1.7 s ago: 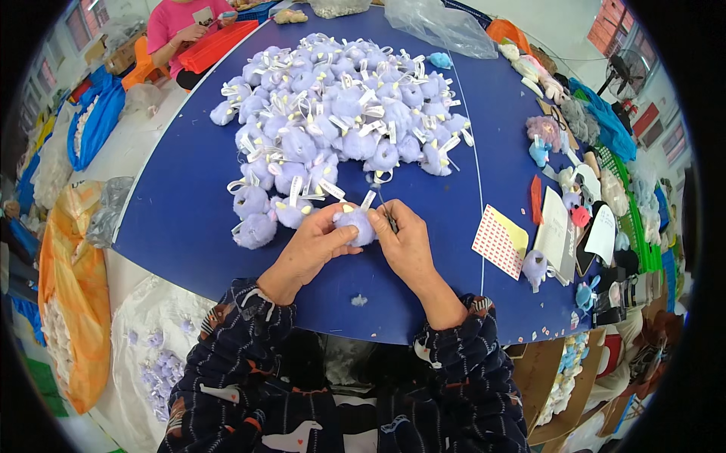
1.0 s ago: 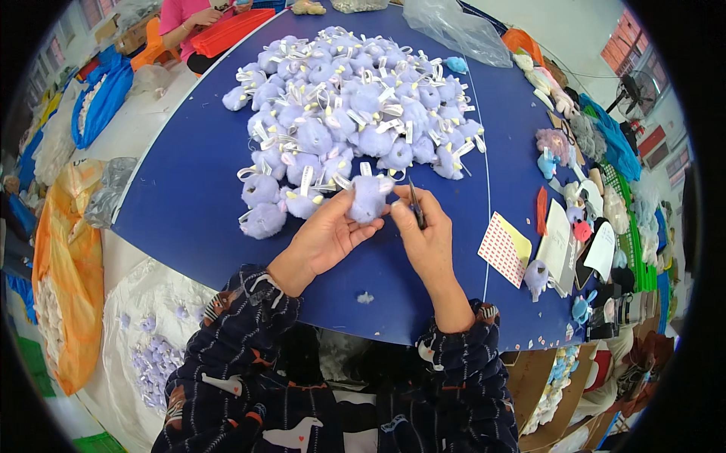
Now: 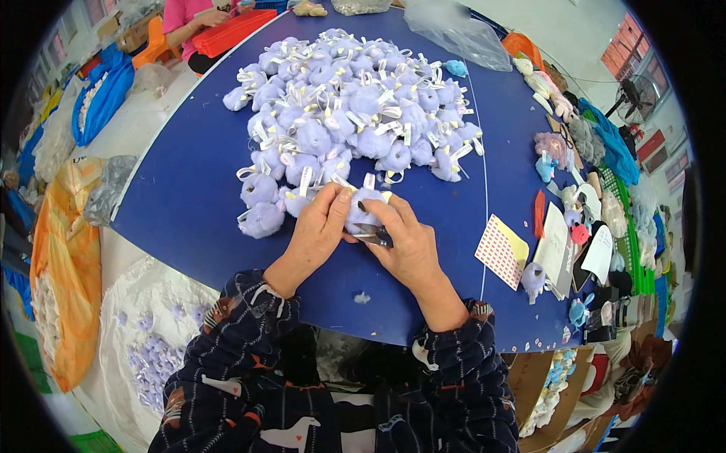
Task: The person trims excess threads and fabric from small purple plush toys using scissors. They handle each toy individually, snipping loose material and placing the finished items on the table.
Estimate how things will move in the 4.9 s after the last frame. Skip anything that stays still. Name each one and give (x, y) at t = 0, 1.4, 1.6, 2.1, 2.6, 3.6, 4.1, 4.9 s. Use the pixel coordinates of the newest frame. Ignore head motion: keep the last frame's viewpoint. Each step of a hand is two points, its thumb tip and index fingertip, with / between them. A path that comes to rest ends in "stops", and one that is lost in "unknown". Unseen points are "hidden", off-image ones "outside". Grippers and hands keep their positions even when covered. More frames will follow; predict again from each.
small dark thread scissors: (375, 237) (379, 226) (391, 228) (386, 226) (380, 227) (365, 229) (391, 208) (408, 214)
small purple plush toy: (365, 210) (354, 204) (367, 215) (380, 207) (373, 204) (352, 211) (357, 208) (359, 207)
left hand: (348, 193)/(352, 199) (379, 190)/(388, 202) (379, 193)/(392, 209) (368, 188)/(385, 192) (364, 179)/(385, 193) (349, 196)/(363, 195) (351, 185)/(367, 174) (355, 216)/(363, 182)
right hand: (367, 237)/(367, 203) (377, 229)/(381, 213) (383, 230)/(386, 223) (373, 223)/(381, 223) (373, 230)/(380, 221) (352, 235)/(363, 229) (369, 211)/(369, 212) (378, 215)/(385, 205)

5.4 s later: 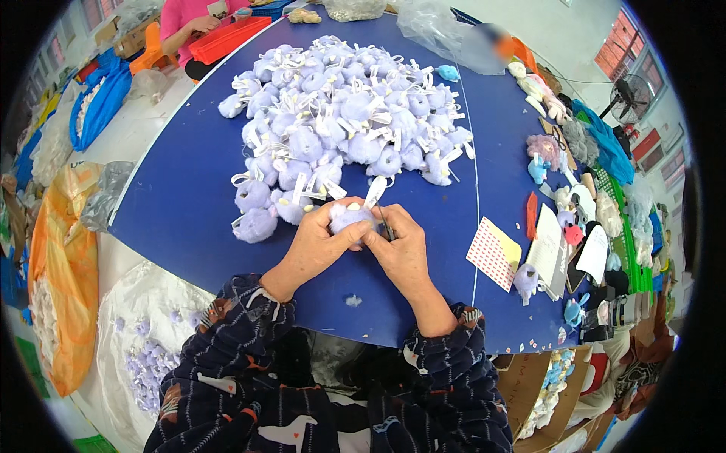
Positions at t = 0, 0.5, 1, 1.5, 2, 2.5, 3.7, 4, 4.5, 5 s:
small dark thread scissors: (386, 224) (412, 212) (415, 206) (410, 209) (393, 219) (399, 214) (380, 223) (378, 228) (388, 207) (388, 215)
small purple plush toy: (352, 221) (372, 225) (383, 224) (371, 215) (351, 212) (353, 209) hidden hidden hidden hidden
small purple plush toy: (292, 206) (292, 206) (292, 206) (292, 206) (292, 206) (292, 206) (340, 212) (338, 219) (354, 242) (339, 221)
left hand: (361, 223)/(362, 205) (379, 220)/(384, 209) (390, 227)/(391, 204) (377, 220)/(378, 188) (349, 210)/(351, 190) (347, 209)/(350, 184) (336, 223)/(336, 193) (339, 231)/(337, 200) (347, 247)/(353, 217) (340, 229)/(342, 202)
right hand: (361, 231)/(369, 209) (388, 210)/(390, 217) (398, 200)/(396, 206) (396, 206)/(388, 211) (367, 220)/(369, 218) (377, 211)/(377, 218) (350, 229)/(357, 206) (352, 231)/(362, 213) (372, 212)/(368, 215) (367, 215)/(369, 219)

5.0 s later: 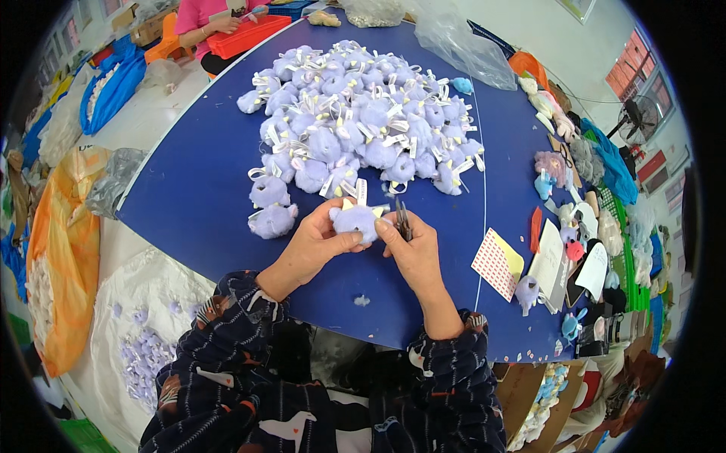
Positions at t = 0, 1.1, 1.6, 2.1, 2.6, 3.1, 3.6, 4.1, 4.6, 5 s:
small dark thread scissors: (403, 221) hidden (443, 229) (445, 229) (446, 228) (448, 228) (424, 206) (412, 217) (400, 226) (399, 229)
small purple plush toy: (272, 221) (309, 218) (372, 218) (386, 224) (378, 227) (366, 204) (318, 198) (331, 210) (348, 235) (347, 241)
left hand: (356, 231)/(359, 205) (311, 235)/(300, 201) (374, 233)/(371, 208) (381, 238)/(386, 209) (377, 242)/(379, 211) (368, 221)/(364, 189) (322, 209)/(321, 181) (326, 211)/(332, 192) (347, 245)/(348, 211) (349, 238)/(360, 223)
right hand: (383, 219)/(384, 224) (408, 208)/(406, 211) (449, 192)/(439, 207) (469, 194)/(452, 211) (465, 195)/(449, 200) (459, 190)/(444, 192) (409, 206)/(402, 211) (388, 214)/(389, 210) (372, 228)/(373, 225) (371, 230)/(374, 230)

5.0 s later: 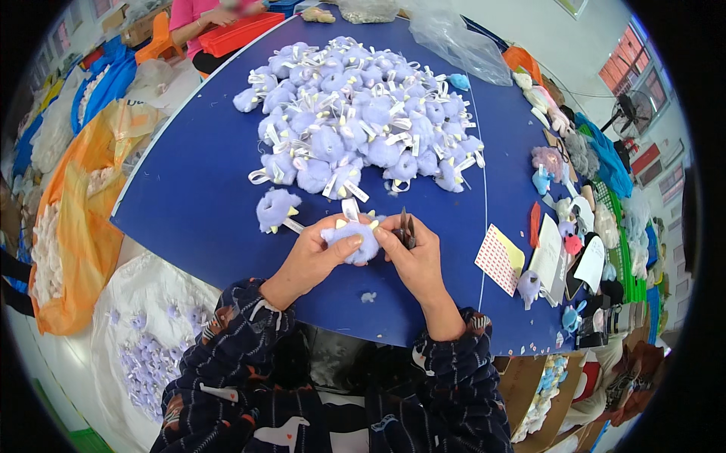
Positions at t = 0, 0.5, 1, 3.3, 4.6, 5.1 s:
small dark thread scissors: (406, 229) (397, 235) (416, 220) (393, 241) (403, 215) (430, 206)
small purple plush toy: (354, 242) (361, 260) (371, 261) (340, 208) (356, 226) (357, 228)
left hand: (355, 239)/(366, 223) (368, 269)/(375, 244) (366, 259)/(377, 252) (325, 199)/(356, 206) (349, 239)/(350, 206) (348, 234)/(352, 208)
right hand: (378, 230)/(380, 229) (372, 238)/(376, 229) (385, 224)/(386, 226) (371, 241)/(379, 221) (385, 214)/(385, 203) (404, 206)/(399, 213)

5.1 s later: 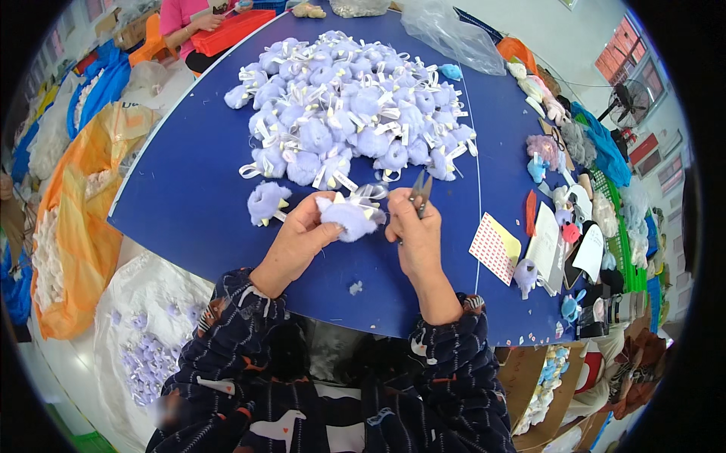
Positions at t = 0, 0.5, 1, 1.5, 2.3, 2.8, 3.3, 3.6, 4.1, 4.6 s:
small dark thread scissors: (421, 195) (392, 209) (405, 202) (406, 206) (430, 204) (395, 209) (410, 208) (434, 194) (420, 200) (429, 200)
small purple plush toy: (370, 211) (362, 216) (360, 199) (361, 198) (437, 213) stops
small purple plush toy: (347, 219) (333, 213) (303, 190) (313, 197) (355, 238) (381, 208) (388, 207) stops
small purple plush toy: (267, 202) (267, 202) (267, 202) (267, 202) (267, 202) (289, 201) (352, 220) (351, 222) (358, 232) (162, 265)
left hand: (339, 225)/(343, 199) (324, 216)/(332, 189) (296, 196)/(300, 174) (308, 203)/(311, 175) (330, 222)/(320, 195) (293, 207)/(289, 189) (342, 221)/(347, 199) (343, 236)/(342, 202) (351, 240)/(349, 214) (180, 226)/(212, 210)
right hand: (394, 196)/(390, 203) (376, 217)/(382, 216) (387, 205)/(387, 201) (388, 205)/(391, 196) (402, 207)/(410, 195) (374, 220)/(388, 193) (382, 209)/(377, 207) (406, 192)/(394, 185) (393, 202)/(385, 203) (408, 195)/(398, 205)

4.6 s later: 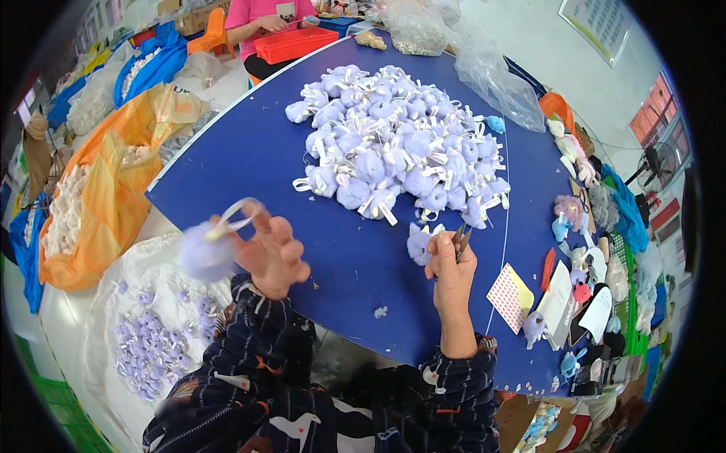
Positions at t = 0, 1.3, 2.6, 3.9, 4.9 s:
small dark thread scissors: (459, 241) (419, 223) (427, 233) (441, 230) (414, 237)
small purple plush toy: (422, 243) (423, 222) (441, 228) stops
small purple plush toy: (380, 202) (380, 202) (385, 235) (389, 225) (360, 207)
left hand: (231, 220)/(270, 213) (342, 215)/(362, 180) (391, 246)/(396, 223) (384, 230)/(389, 208) (364, 224)/(366, 196)
right hand: (442, 234)/(431, 242) (410, 219)/(421, 208) (405, 233)/(405, 234) (417, 226)/(416, 218) (393, 236)/(397, 225)

